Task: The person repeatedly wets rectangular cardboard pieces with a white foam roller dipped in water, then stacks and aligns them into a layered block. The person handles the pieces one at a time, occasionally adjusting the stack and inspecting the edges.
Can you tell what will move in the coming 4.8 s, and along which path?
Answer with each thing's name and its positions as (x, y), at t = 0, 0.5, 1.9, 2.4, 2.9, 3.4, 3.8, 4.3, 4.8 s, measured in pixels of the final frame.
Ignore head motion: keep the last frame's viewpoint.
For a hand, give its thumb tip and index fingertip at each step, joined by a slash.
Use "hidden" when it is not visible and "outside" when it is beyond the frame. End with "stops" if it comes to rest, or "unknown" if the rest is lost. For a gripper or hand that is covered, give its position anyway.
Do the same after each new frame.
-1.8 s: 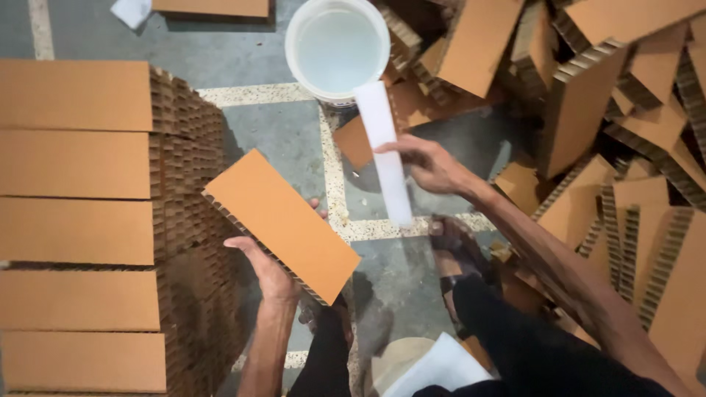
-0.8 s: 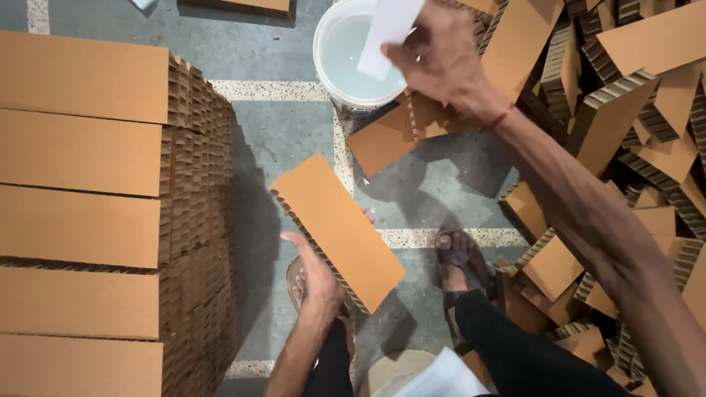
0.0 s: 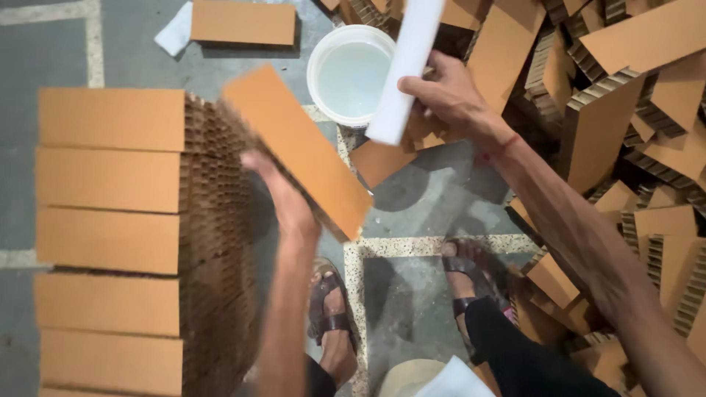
white foam strip: (408, 64) (518, 207) (523, 198) (535, 189) (526, 199) (532, 213) (538, 186) (499, 274) (426, 44)
rectangular honeycomb cardboard piece: (298, 152) (387, 218) (393, 218) (389, 222) (403, 227) (398, 227) (387, 225) (350, 215) (323, 214)
left hand: (243, 164)/(277, 133) (347, 218)/(399, 203) (352, 212)/(403, 202) (350, 214)/(396, 204) (369, 216)/(410, 220) (360, 216)/(402, 209) (350, 218)/(393, 207) (311, 218)/(350, 202) (271, 225)/(321, 185)
right hand: (403, 78)/(406, 62) (419, 201)/(438, 170) (420, 199)/(426, 175) (440, 194)/(443, 165) (419, 190)/(424, 173) (442, 214)/(435, 185) (448, 167)/(449, 148) (431, 278)/(420, 259) (387, 86)/(388, 87)

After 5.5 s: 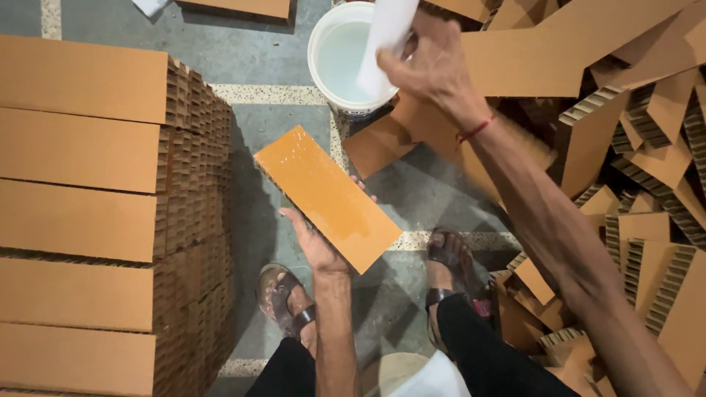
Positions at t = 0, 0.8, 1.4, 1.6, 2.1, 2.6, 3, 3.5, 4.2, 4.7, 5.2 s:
white foam strip: (387, 39) (483, 225) (505, 169) (503, 178) (512, 292) (503, 236) (529, 135) (522, 255) (527, 225) (515, 300) (523, 252)
rectangular honeycomb cardboard piece: (328, 198) (315, 192) (348, 196) (357, 199) (340, 193) (365, 205) (370, 207) (338, 199) (334, 195) (299, 190) (273, 190)
left hand: (278, 212)/(332, 173) (274, 224)/(326, 186) (298, 219)/(349, 186) (310, 215)/(359, 185) (292, 215)/(345, 191) (314, 213)/(369, 189) (324, 219)/(369, 191) (296, 217)/(341, 192) (295, 214)/(339, 185) (265, 227)/(295, 184) (249, 250)/(256, 205)
right hand: (379, 47)/(390, 27) (398, 232)/(387, 204) (399, 170)/(394, 146) (393, 179)/(389, 158) (434, 315)/(416, 278) (408, 221)/(396, 188) (411, 131)/(418, 106) (450, 257)/(430, 236) (496, 252)/(486, 213) (424, 314)/(408, 271) (418, 272)/(419, 246)

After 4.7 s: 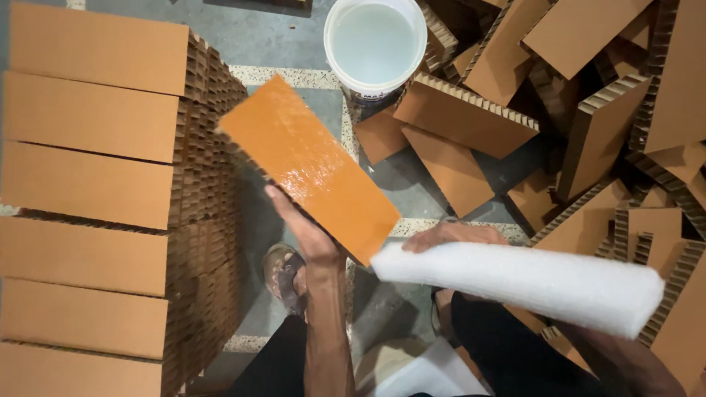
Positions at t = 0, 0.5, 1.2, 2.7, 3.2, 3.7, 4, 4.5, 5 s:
white foam strip: (516, 278) (527, 231) (520, 290) (534, 277) (574, 195) (598, 170) (596, 61) (381, 13) (414, 19)
rectangular honeycomb cardboard piece: (309, 169) (283, 169) (302, 165) (328, 175) stops
rectangular honeycomb cardboard piece: (450, 171) (450, 171) (450, 171) (450, 171) (450, 171) (450, 171) (439, 189) (411, 205) (406, 200)
left hand: (275, 200)/(305, 161) (258, 223)/(267, 183) (267, 209)/(287, 168) (291, 196)/(336, 162) (277, 204)/(260, 203) (456, 172)/(432, 177) (422, 193)/(430, 192) (349, 193)/(398, 184) (342, 194)/(399, 183)
right hand: (426, 290)/(412, 248) (422, 250)/(424, 224) (412, 291)/(408, 251) (430, 277)/(419, 258) (488, 201)/(490, 186) (507, 172)/(515, 164) (475, 90)/(487, 77) (388, 56)/(390, 35) (423, 11)/(431, 0)

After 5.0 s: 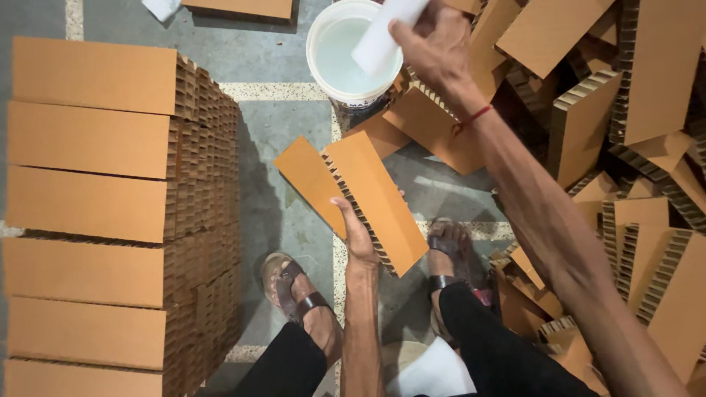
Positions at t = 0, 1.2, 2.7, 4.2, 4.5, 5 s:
white foam strip: (388, 31) (491, 188) (541, 126) (565, 153) (537, 182) (501, 234)
rectangular honeycomb cardboard piece: (375, 203) (384, 208) (379, 203) (389, 205) (384, 205) (334, 196)
left hand: (330, 201)/(386, 187) (348, 204)/(386, 192) (343, 197)/(387, 189) (344, 200)/(389, 188) (341, 203)/(388, 186) (295, 205)/(340, 175)
right hand: (396, 22)/(404, 12) (405, 197)/(401, 172) (438, 147)/(448, 134) (462, 136)/(476, 113) (442, 165)/(433, 148) (432, 254)/(425, 232)

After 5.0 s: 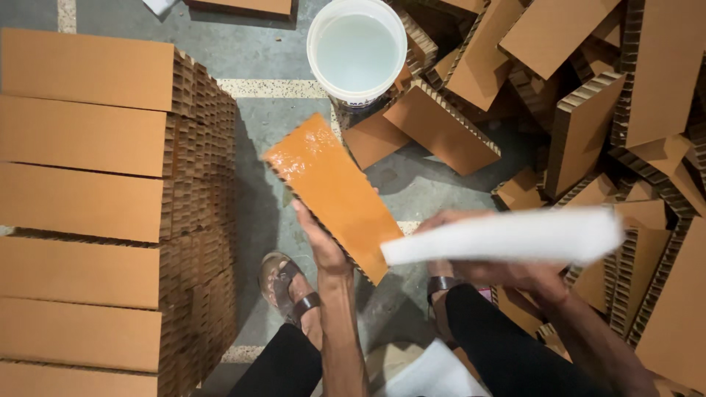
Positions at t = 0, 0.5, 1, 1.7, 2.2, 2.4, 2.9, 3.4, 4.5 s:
white foam strip: (502, 236) (372, 21) (359, 22) (375, 33) (446, 159) (466, 212) (466, 151) (482, 246) (510, 239)
rectangular honeycomb cardboard piece: (334, 197) (331, 200) (347, 198) (345, 196) (331, 195) (318, 193) (341, 193) (334, 186) (332, 190)
left hand: (293, 205)/(339, 175) (278, 213)/(335, 168) (296, 207)/(350, 169) (297, 206)/(351, 172) (286, 214)/(334, 180) (279, 215)/(322, 182) (300, 210)/(340, 177) (291, 208)/(342, 184) (290, 214)/(336, 187)
right hand: (432, 256)/(425, 234) (372, 59)/(376, 40) (366, 63)/(367, 44) (374, 52)/(386, 26) (386, 200)/(370, 179) (414, 243)/(391, 233) (381, 169)/(372, 147) (422, 290)/(391, 259) (440, 283)/(414, 257)

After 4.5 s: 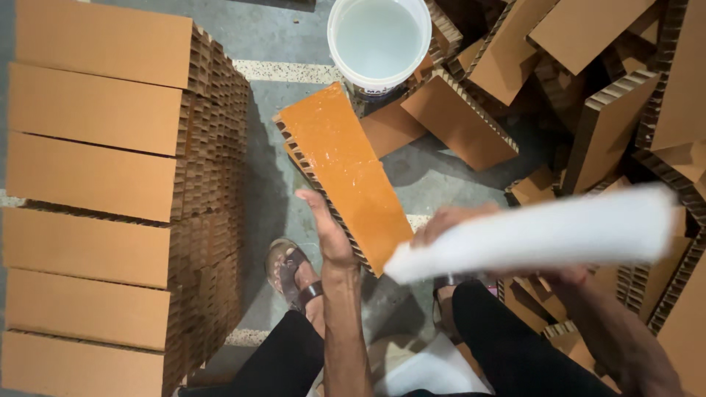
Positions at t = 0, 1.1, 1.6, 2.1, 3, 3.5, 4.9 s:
white foam strip: (529, 237) (536, 98) (544, 222) (514, 234) (542, 214) (544, 215) (627, 182)
rectangular honeycomb cardboard piece: (345, 179) (350, 183) (321, 177) (297, 182) (277, 191) (280, 194) (403, 222)
left hand: (302, 200)/(350, 176) (308, 196)/(346, 168) (280, 198)/(320, 166) (266, 213)/(298, 173) (259, 239)/(270, 184) (254, 238)/(273, 175) (380, 199)/(402, 212)
right hand: (454, 278)/(427, 251) (432, 131)/(417, 104) (464, 251)/(433, 224) (431, 242)/(410, 210) (439, 232)/(438, 208) (444, 231)/(442, 207) (582, 193)/(596, 180)

